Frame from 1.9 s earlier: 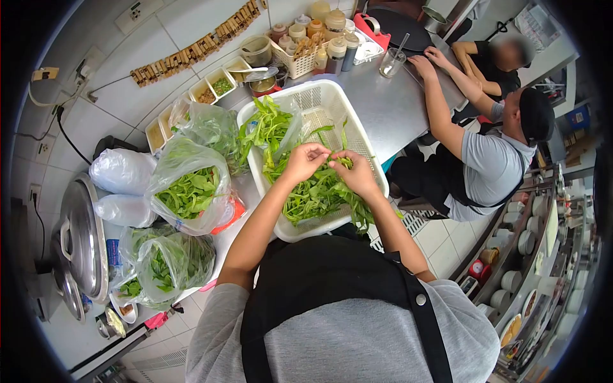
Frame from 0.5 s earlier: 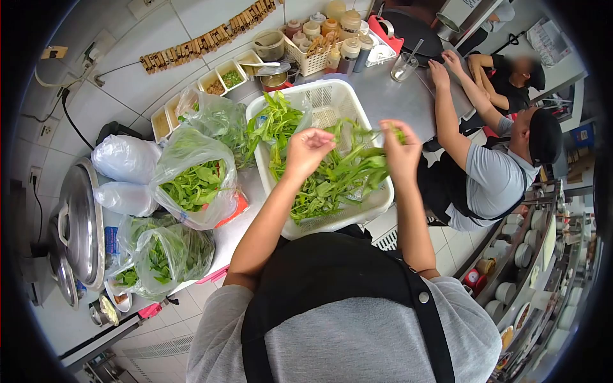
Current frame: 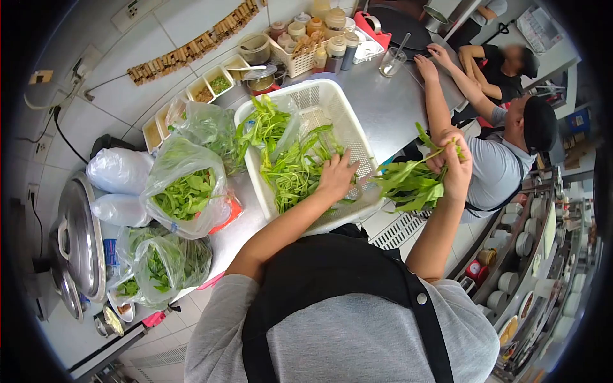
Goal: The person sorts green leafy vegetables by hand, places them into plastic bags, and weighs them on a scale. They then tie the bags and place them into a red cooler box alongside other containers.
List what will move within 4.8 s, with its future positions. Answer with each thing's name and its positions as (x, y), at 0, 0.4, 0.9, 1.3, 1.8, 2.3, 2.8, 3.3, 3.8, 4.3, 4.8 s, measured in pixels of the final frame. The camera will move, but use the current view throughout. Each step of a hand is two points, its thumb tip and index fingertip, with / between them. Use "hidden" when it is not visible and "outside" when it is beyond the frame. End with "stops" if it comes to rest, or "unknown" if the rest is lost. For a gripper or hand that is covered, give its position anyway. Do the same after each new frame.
bunch of leafy greens: (414, 182) (419, 191) (381, 191) (364, 190) (376, 176) (356, 185) (358, 172) (411, 176) (414, 182) (406, 189) (393, 193)
left hand: (352, 180)/(357, 162) (335, 159)/(329, 158) (280, 155)/(284, 161) (279, 154)/(280, 169) (298, 173)/(289, 159) (329, 137)/(329, 137) (341, 146)/(342, 146) (317, 206)/(312, 172) (303, 178)/(295, 153) (300, 154)/(303, 148) (309, 178)/(308, 174)
right hand: (449, 139)/(443, 142) (447, 154)/(442, 159) (377, 152)/(377, 154) (345, 174)/(343, 164) (364, 137)/(363, 138) (336, 150)/(338, 148) (358, 147)/(360, 144) (439, 134)/(434, 137) (445, 144)/(439, 147) (421, 148)/(416, 151) (387, 155)/(389, 153)

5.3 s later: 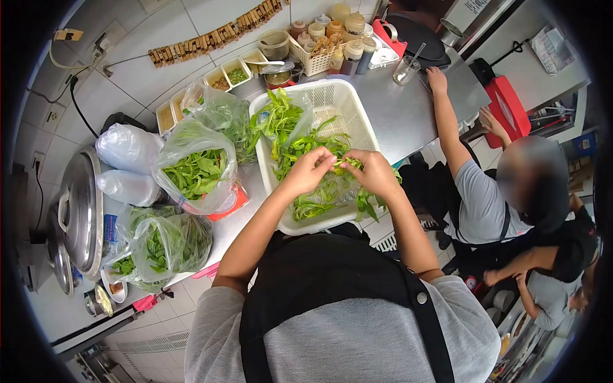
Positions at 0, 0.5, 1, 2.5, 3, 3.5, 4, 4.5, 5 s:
bunch of leafy greens: (369, 194) (366, 189) (361, 200) (332, 173) (329, 187) (333, 187) (363, 180) (399, 187) (394, 193)
left hand: (334, 157)/(332, 161) (329, 148)/(328, 156) (340, 168)/(336, 172) (317, 181)/(317, 168) (324, 156)/(318, 155) (319, 158)/(315, 157) (288, 153)/(287, 149) (318, 171)/(317, 168) (319, 159)/(326, 156)
right hand: (345, 164)/(347, 155) (353, 148)/(350, 145) (342, 178)/(345, 170) (320, 145)/(330, 142) (325, 168)/(326, 162) (325, 170)/(326, 165) (376, 150)/(371, 149) (419, 149)/(412, 152) (406, 154)/(401, 156)

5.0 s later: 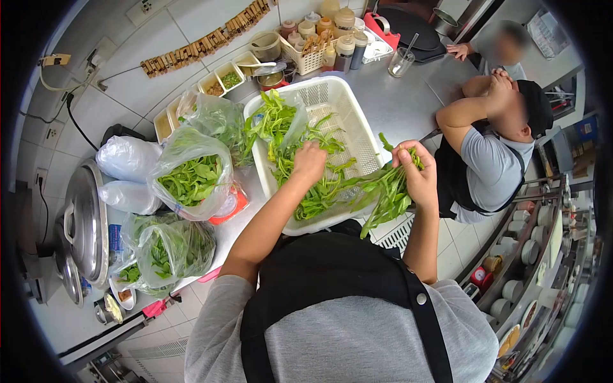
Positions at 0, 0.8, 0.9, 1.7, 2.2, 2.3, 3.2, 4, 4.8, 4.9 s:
bunch of leafy greens: (390, 189) (380, 197) (379, 197) (359, 183) (407, 180) (414, 183) (428, 189) (379, 194) (334, 176) (316, 166)
left hand: (316, 157)/(323, 154) (315, 134)/(315, 134) (307, 128)/(307, 127) (319, 127)/(313, 132) (306, 190)/(297, 169) (312, 207)/(304, 184) (306, 163)/(303, 155) (306, 182)/(298, 181) (267, 197)/(258, 185) (237, 209)/(218, 198)

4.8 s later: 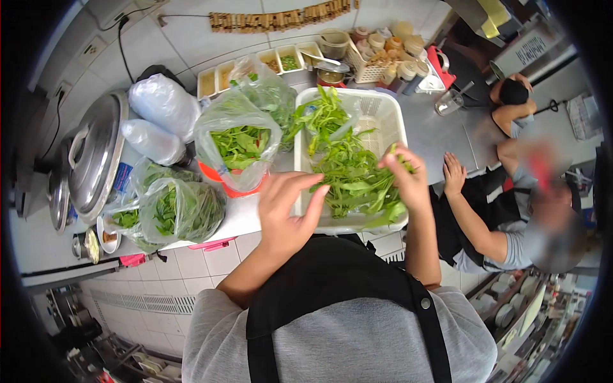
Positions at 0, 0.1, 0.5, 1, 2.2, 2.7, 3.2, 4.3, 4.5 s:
bunch of leafy greens: (381, 190) (381, 176) (289, 194) hidden hidden hidden hidden hidden hidden
clear plastic bag of leafy greens: (238, 142) (238, 142) (233, 133) (232, 130) (233, 135) (222, 125) (235, 127) (225, 146) (228, 145)
left hand: (322, 189)/(320, 175) (295, 191)/(284, 175) (216, 173)/(202, 143) (252, 190)/(256, 142) (249, 156)/(237, 115) (183, 142)/(176, 138) (206, 150)/(202, 134) (212, 182)/(207, 152) (209, 178)/(199, 152)
right hand: (387, 153)/(383, 163) (414, 134)/(401, 152) (229, 163)/(234, 172) (223, 102)/(215, 106) (242, 113)/(237, 104) (257, 105)/(261, 61) (271, 108)/(278, 87) (279, 145)/(276, 144) (275, 168)/(257, 151)

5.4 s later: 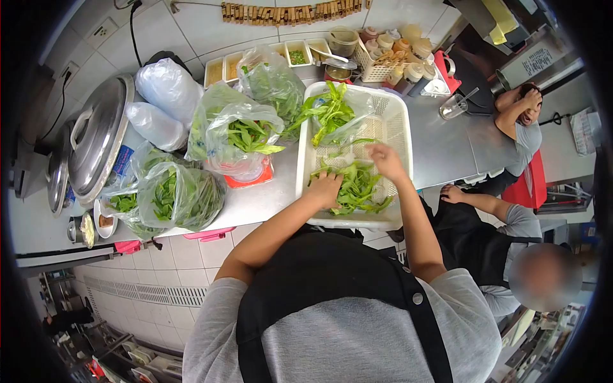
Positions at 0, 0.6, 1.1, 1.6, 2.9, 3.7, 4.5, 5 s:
clear plastic bag of leafy greens: (235, 132) (235, 132) (205, 111) (240, 124) (234, 211) (250, 214) stops
left hand: (338, 204)/(340, 169) (312, 203)/(298, 170) (147, 141)/(139, 149) (187, 135)/(187, 135) (179, 179)/(174, 179) (234, 257)/(192, 171) (282, 213)/(283, 191) (281, 216)/(279, 206)
right hand: (370, 152)/(366, 143) (347, 147)/(349, 142) (252, 51)/(252, 35) (334, 150)/(327, 132) (252, 175)/(263, 165) (252, 222)/(242, 207) (260, 220)/(225, 205) (316, 207)/(321, 208)

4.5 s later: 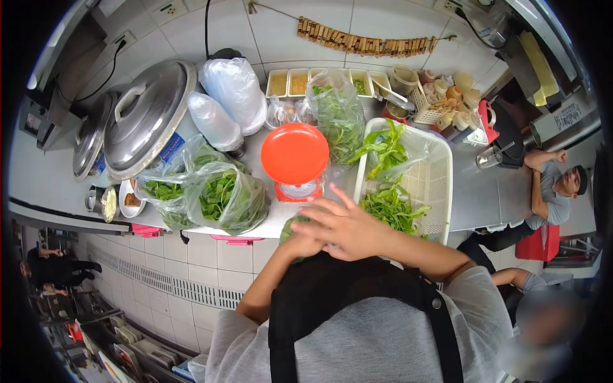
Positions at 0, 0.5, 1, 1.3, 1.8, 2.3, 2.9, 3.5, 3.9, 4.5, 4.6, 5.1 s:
clear plastic bag of leafy greens: (305, 235) (316, 238) (479, 209) (408, 216) (358, 203) (364, 169) (353, 238) (350, 240) (311, 230) (309, 227) (303, 235) (231, 250)
clear plastic bag of darker greens: (337, 117) (337, 117) (337, 117) (337, 117) (337, 117) (337, 117) (337, 117) (337, 117) (337, 117) (335, 103) (331, 88) (308, 214)
left hand: (336, 236)/(339, 216) (345, 241)/(345, 231) (439, 234)/(440, 220) (381, 175)/(382, 170) (346, 175)/(349, 165) (361, 182)/(358, 172) (350, 228)/(352, 220) (348, 218)/(337, 212) (325, 208)/(314, 200) (303, 226)/(293, 214) (296, 229)/(292, 221) (223, 241)/(218, 231)
right hand: (325, 241)/(300, 223) (381, 238)/(381, 239) (402, 227)/(397, 224) (392, 168)/(391, 162) (355, 169)/(358, 177) (361, 196)/(374, 197) (355, 220)/(361, 217) (353, 208)/(357, 204) (347, 141)/(373, 110) (347, 61)/(347, 65) (350, 46)/(346, 52) (288, 120)/(291, 130)

